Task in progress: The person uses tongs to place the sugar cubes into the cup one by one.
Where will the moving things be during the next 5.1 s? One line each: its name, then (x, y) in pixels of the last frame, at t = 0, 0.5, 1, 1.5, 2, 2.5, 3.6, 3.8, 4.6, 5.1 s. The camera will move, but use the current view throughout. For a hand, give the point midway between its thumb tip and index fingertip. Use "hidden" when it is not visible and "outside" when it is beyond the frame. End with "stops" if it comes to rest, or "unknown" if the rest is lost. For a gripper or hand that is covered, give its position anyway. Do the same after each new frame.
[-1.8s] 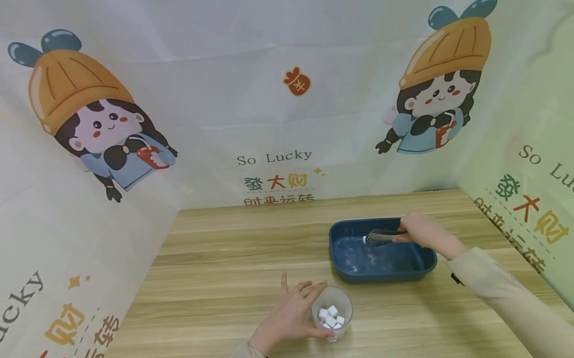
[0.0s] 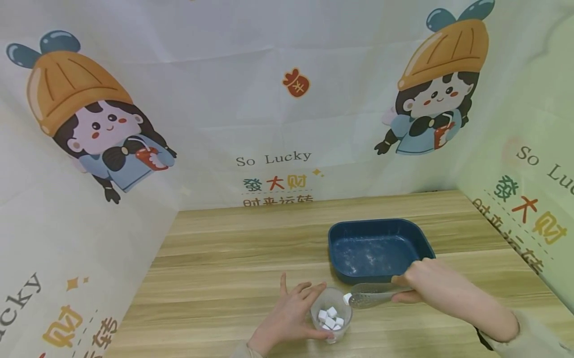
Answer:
metal tongs: (380, 293) (355, 297) (360, 295) (367, 297) (374, 297) (378, 291) (342, 250) (329, 245) (294, 250) (285, 255)
white sugar cube: (347, 298) (327, 305) (332, 312) hidden hidden hidden hidden hidden hidden hidden
left hand: (319, 300) (319, 300) (319, 299) (319, 300) (319, 299) (311, 301) (286, 295) stops
right hand: (383, 291) (359, 291) (364, 290) (367, 290) (376, 290) (375, 280) (341, 249) (329, 243) (295, 245) (285, 251)

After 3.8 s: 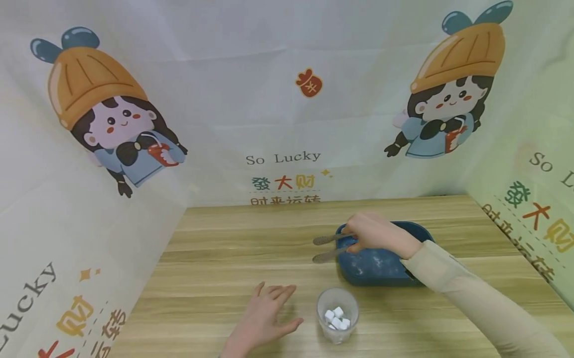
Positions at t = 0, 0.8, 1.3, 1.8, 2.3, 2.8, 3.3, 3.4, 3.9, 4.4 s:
metal tongs: (338, 246) (302, 249) (292, 254) (293, 257) (295, 263) (298, 268) (299, 269) (299, 270) (305, 270) (305, 270)
left hand: (291, 293) (290, 293) (292, 292) (296, 291) (297, 292) (296, 293) (295, 293) (295, 292) (296, 291) (298, 283)
right hand: (337, 244) (303, 244) (292, 250) (296, 254) (298, 261) (303, 268) (302, 271) (302, 270) (298, 254) (305, 246)

